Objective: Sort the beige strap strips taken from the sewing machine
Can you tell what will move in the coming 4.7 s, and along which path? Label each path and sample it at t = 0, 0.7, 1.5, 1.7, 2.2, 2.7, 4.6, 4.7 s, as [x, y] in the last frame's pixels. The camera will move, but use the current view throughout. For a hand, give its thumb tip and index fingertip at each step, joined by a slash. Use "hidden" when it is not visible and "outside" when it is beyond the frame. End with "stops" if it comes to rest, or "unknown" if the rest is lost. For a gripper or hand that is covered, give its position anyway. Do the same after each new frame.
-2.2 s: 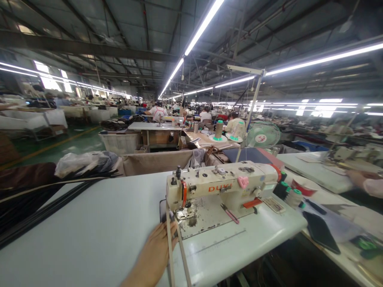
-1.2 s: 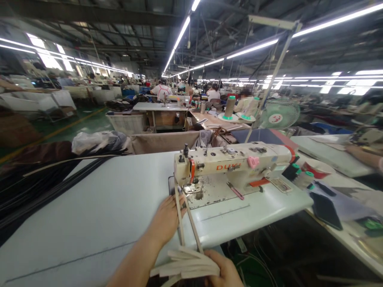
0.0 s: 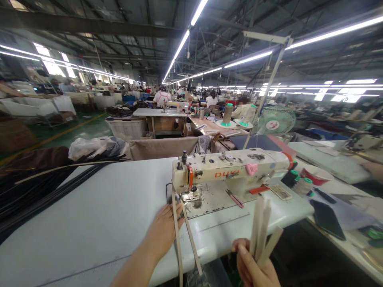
bunch of beige strap strips: [260, 242] [239, 171] [274, 206] [282, 236] [254, 286] [239, 271] [245, 275] [246, 276]
left hand: [182, 218]/[184, 205] [181, 215]/[184, 205] [172, 211]/[178, 201] [163, 211]/[162, 203] outside/[257, 274] [250, 271]/[248, 282] [241, 278]/outside [242, 280]/outside
right hand: [241, 242]/[233, 247] [233, 164]/[221, 155] [258, 195]/[252, 191] [265, 224]/[249, 232] outside outside [252, 262]/[241, 254] [256, 264]/[243, 253]

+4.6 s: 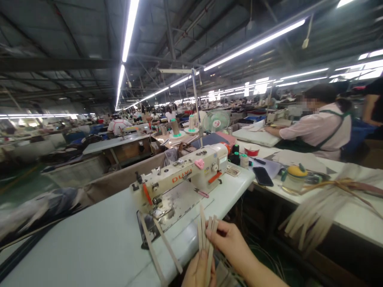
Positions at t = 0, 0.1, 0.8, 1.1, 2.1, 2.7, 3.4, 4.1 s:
bunch of beige strap strips: [207, 246] [207, 245] [209, 247] [209, 251] [212, 250] [210, 257] [214, 256] [212, 249]
left hand: [204, 249]/[215, 268] [204, 250]/[215, 269] [208, 248]/[215, 270] [207, 250]/[213, 271] [211, 249]/[217, 270] [197, 243]/[217, 272] [211, 249]/[219, 250] [208, 247]/[221, 262]
right hand: [204, 230]/[201, 232] [204, 230]/[201, 229] [206, 231]/[205, 233] [204, 236]/[204, 231] [206, 232]/[207, 232] [204, 238]/[207, 249] [213, 231]/[211, 240] [210, 216]/[206, 227]

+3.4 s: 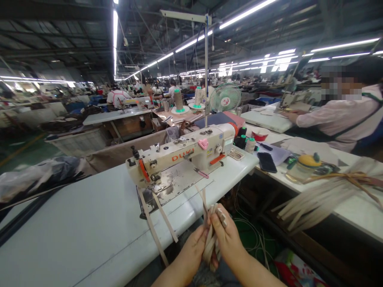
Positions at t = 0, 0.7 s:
left hand: [208, 227]/[215, 226] [205, 225]/[216, 237]
right hand: [213, 212]/[209, 219] [211, 198]/[205, 207]

